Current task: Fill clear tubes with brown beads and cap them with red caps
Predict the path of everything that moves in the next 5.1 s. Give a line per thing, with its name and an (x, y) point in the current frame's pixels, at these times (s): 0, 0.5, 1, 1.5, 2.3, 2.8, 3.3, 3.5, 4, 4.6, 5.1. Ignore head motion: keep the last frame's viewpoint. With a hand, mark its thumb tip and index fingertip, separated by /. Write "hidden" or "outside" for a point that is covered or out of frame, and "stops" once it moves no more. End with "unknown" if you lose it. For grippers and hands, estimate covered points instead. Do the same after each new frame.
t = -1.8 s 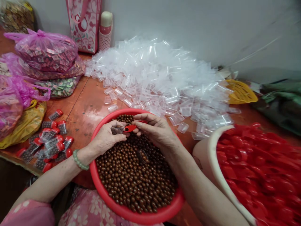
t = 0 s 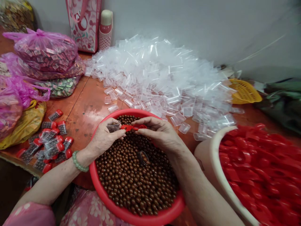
clear plastic tube: (114, 127) (116, 129) (114, 129) (111, 131) (114, 136) (115, 137) (114, 137) (114, 138) (110, 135) (109, 138) (114, 139)
red plastic cap: (129, 127) (131, 133) (129, 131) (133, 129) (115, 131) (117, 132) (116, 131) (116, 133) (113, 129) (112, 132) (117, 129)
left hand: (128, 132)/(122, 128) (132, 135)/(127, 134) (131, 135)/(125, 132) (131, 136)/(128, 134) (137, 144)/(131, 144) (136, 144)/(126, 147) (136, 142)/(126, 148) (137, 144)/(126, 151) (133, 140)/(127, 145) (131, 142)/(129, 143) (119, 118)/(128, 131)
right hand: (137, 131)/(135, 123) (130, 138)/(127, 128) (130, 134)/(124, 123) (136, 128)/(134, 121) (124, 134)/(119, 128) (126, 134)/(121, 129) (126, 134)/(122, 128) (126, 135)/(121, 131) (114, 145)/(117, 123) (114, 143)/(116, 126) (113, 145)/(116, 120)

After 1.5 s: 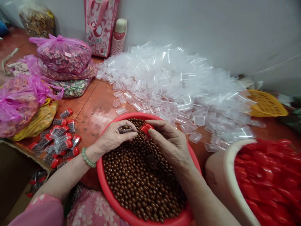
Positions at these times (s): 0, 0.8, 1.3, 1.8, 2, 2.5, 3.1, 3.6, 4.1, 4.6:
clear plastic tube: (125, 129) (128, 135) (128, 136) (127, 136) (128, 137) (125, 133) (125, 136) (126, 138) (134, 140) (130, 137)
red plastic cap: (146, 129) (131, 130) (131, 132) (130, 130) (130, 133) (128, 128) (128, 131) (129, 128) (134, 131) (131, 127)
left hand: (142, 137)/(138, 135) (147, 145)/(141, 145) (146, 146)/(135, 148) (146, 145)/(134, 150) (147, 145)/(135, 152) (144, 141)/(136, 147) (142, 143)/(138, 144) (129, 119)/(138, 133) (130, 126)/(139, 132) (126, 118)/(138, 130)
right hand: (147, 130)/(145, 123) (135, 135)/(130, 128) (136, 135)/(131, 130) (136, 135)/(132, 130) (135, 137)/(131, 132) (122, 145)/(127, 124) (122, 144)/(127, 127) (121, 145)/(127, 121) (127, 146)/(131, 123) (124, 144)/(130, 119)

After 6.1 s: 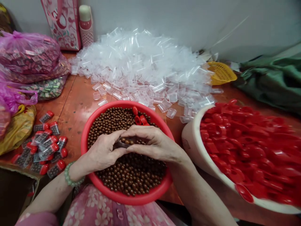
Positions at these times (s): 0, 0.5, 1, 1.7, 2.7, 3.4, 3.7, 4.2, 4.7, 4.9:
clear plastic tube: (124, 143) (118, 138) (115, 135) (113, 136) (115, 135) (119, 134) (116, 134) (113, 134) (113, 136) (117, 140)
red plastic cap: hidden hidden hidden hidden hidden (143, 130) (140, 121) (140, 123) (139, 133) (135, 137)
left hand: (128, 149)/(133, 135) (123, 145)/(129, 135) (121, 140)/(121, 138) (120, 141)/(121, 138) (121, 139)/(121, 129) (127, 146)/(125, 130) (124, 144)/(123, 130) (120, 140)/(120, 130) (126, 142)/(122, 136) (131, 146)/(126, 141)
right hand: (127, 150)/(120, 139) (125, 142)/(122, 139) (127, 142)/(124, 129) (118, 139)/(122, 136) (151, 123)/(151, 125) (140, 125)/(141, 125) (142, 127)/(143, 127) (145, 131)/(144, 131) (140, 136)/(139, 124) (134, 140)/(133, 124)

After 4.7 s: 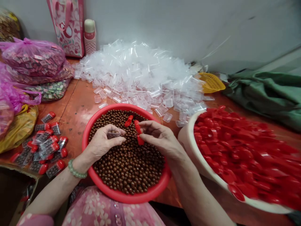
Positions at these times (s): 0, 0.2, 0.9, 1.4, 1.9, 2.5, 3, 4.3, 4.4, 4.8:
clear plastic tube: (114, 135) (118, 139) (115, 136) (109, 132) (109, 132) (117, 136) (117, 136) (113, 134) stops
red plastic cap: (139, 132) (135, 136) (127, 134) (121, 131) (120, 132) (119, 128) (117, 130) (114, 129) stops
left hand: (126, 140)/(123, 136) (131, 144)/(126, 140) (127, 141)/(122, 137) (123, 134)/(115, 131) (122, 133)/(114, 131) (127, 141)/(126, 135) (126, 142)/(130, 137) stops
right hand: (139, 135)/(138, 125) (134, 138)/(133, 124) (129, 131)/(133, 130) (123, 137)/(124, 132) (120, 139)/(122, 134) (123, 131)/(123, 127) (120, 133)/(120, 132) (112, 143)/(112, 125) (113, 142)/(113, 123) (112, 145)/(110, 124)

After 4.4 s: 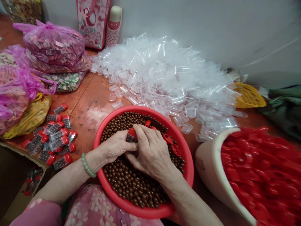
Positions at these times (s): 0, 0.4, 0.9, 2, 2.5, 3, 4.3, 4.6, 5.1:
clear plastic tube: (131, 138) (131, 140) (134, 142) (133, 139) (134, 147) (128, 154) hidden hidden hidden
clear plastic tube: (112, 97) (112, 97) (112, 97) (112, 97) (112, 97) (112, 97) (107, 90) (123, 116) (126, 128)
red plastic cap: (133, 132) (132, 134) (136, 136) (136, 133) (138, 138) (129, 147) hidden hidden hidden
left hand: (152, 150)/(149, 145) (151, 152)/(150, 147) (147, 151)/(145, 148) (153, 149)/(143, 151) (137, 125)/(143, 144) (128, 136)/(134, 152) (110, 92)/(109, 86) (121, 121)/(130, 114) (118, 137)/(117, 139)
right hand: (128, 146)/(133, 126) (126, 149)/(130, 127) (131, 149)/(131, 131) (126, 149)/(135, 126) (126, 148)/(134, 128) (120, 154)/(127, 137) (141, 135)/(139, 135) (137, 139)/(138, 140) (139, 142)/(138, 144)

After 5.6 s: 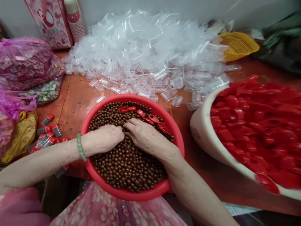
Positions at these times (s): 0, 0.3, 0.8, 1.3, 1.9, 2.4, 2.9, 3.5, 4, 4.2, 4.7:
clear plastic tube: (115, 133) (119, 138) (119, 131) (115, 131) (113, 126) (102, 117) (102, 121) (109, 126) (110, 128) (107, 126) (105, 126)
red plastic cap: hidden hidden hidden hidden hidden hidden (127, 111) (116, 118) (115, 123) (112, 121) (110, 121)
left hand: (117, 135)/(118, 139) (115, 143)/(119, 142) (124, 145)/(123, 135) (123, 138)/(127, 133) (121, 134)/(121, 131) (114, 121)/(113, 119) (117, 127)/(115, 118) (124, 132)/(125, 131) (121, 133)/(118, 134) (120, 132)/(116, 133) (118, 132)/(115, 132)
right hand: (127, 130)/(126, 132) (128, 128)/(123, 128) (132, 128)/(120, 124) (123, 134)/(113, 126) (117, 130)/(125, 131) (132, 110)/(128, 108) (124, 107)/(119, 101) (113, 114)/(113, 118) (113, 119)/(112, 122) (113, 119)/(111, 125) (112, 124)/(105, 120)

